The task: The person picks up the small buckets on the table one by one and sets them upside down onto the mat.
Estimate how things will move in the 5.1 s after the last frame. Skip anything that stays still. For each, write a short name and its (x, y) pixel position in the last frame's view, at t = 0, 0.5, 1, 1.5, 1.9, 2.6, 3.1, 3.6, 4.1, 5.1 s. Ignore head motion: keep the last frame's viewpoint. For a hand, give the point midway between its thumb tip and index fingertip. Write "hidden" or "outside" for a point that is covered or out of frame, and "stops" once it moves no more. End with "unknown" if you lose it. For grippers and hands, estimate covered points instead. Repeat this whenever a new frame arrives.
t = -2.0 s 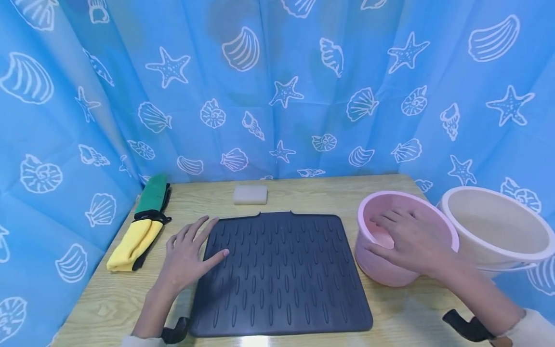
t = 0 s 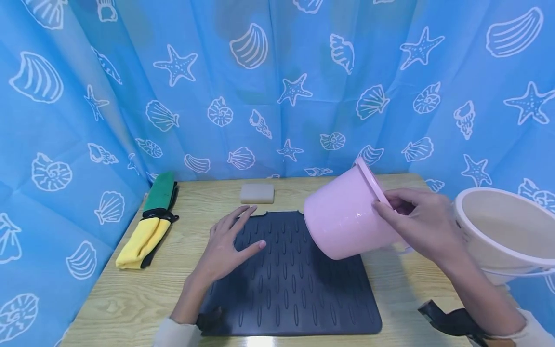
small pink plastic bucket: (351, 212) (337, 213) (321, 210) (306, 206) (286, 206) (248, 214) (224, 216) (196, 215) (179, 216) (200, 219)
left hand: (265, 222) (280, 218) (287, 212) (277, 208) (258, 209) (220, 217) (196, 220) (170, 218) (155, 214) (190, 204)
right hand: (376, 200) (364, 200) (354, 198) (341, 199) (345, 211) (349, 256) (355, 282) (360, 297) stops

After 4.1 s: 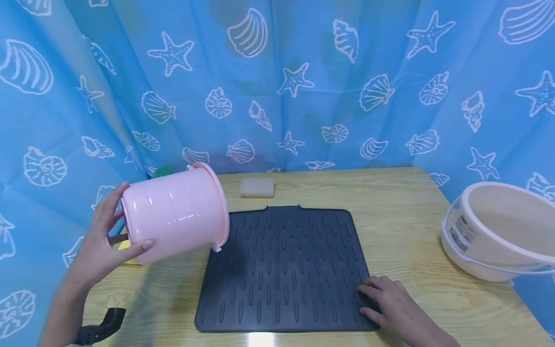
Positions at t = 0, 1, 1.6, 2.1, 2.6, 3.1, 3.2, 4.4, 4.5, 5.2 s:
small pink plastic bucket: (176, 213) (198, 216) (220, 218) (231, 219) (236, 219) (241, 219) stops
left hand: (151, 211) (187, 201) (214, 197) (233, 194) (249, 196) (259, 196) (260, 197) (274, 187) (276, 183) (303, 230)

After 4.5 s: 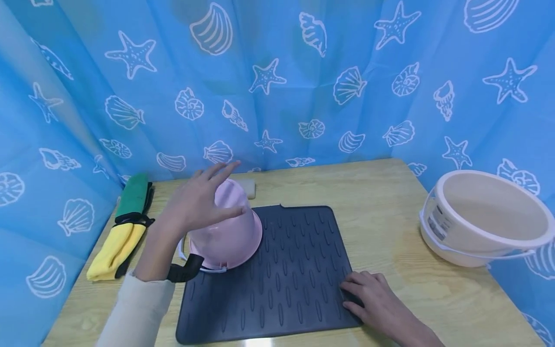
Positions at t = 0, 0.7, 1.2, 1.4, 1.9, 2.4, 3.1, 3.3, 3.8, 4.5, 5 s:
small beige plastic bucket with label: (483, 219) (483, 219) (483, 219) (483, 219) (483, 219) (483, 219) (485, 219) (485, 219) (464, 213) (426, 203) (405, 198)
left hand: (249, 186) (277, 232) (286, 264) (287, 274) (294, 292) stops
right hand: (344, 291) (343, 291) (347, 284) (355, 275) (384, 244) (430, 213) (453, 217) (454, 221) (454, 211) (436, 204) (423, 199)

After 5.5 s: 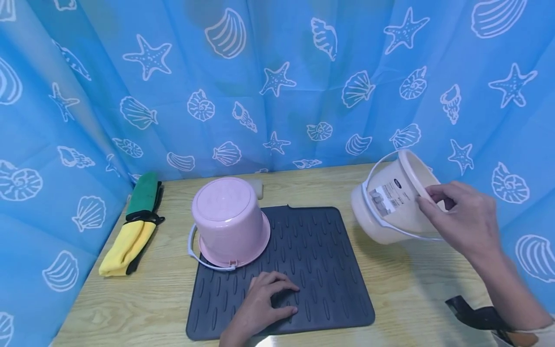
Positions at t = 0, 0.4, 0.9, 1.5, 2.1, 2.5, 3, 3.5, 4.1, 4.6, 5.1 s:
small beige plastic bucket with label: (397, 198) (389, 198) (379, 199) (368, 198) (363, 198) (362, 198) (360, 196) (354, 193) (346, 192) (336, 193) (329, 190)
left hand: (302, 295) (303, 295) (303, 295) (302, 294) (297, 258) (302, 229) (306, 204) (314, 192) (317, 188) (315, 186) (309, 180)
right hand: (422, 196) (416, 196) (409, 194) (401, 191) (397, 190) (398, 188) (393, 186) (390, 183) (381, 182) (382, 188) (379, 207)

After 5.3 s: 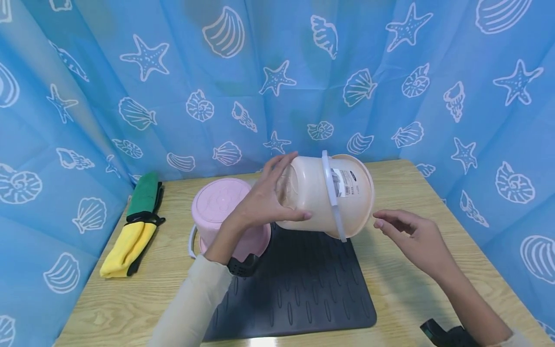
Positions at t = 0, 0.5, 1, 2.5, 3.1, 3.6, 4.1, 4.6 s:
small beige plastic bucket with label: (324, 195) (316, 197) (315, 200) (308, 205) stops
left hand: (307, 182) (300, 183) (302, 184) (307, 186) (311, 187) (312, 188) (314, 188) (319, 189)
right hand: (375, 217) (364, 239) (358, 259) (346, 294) stops

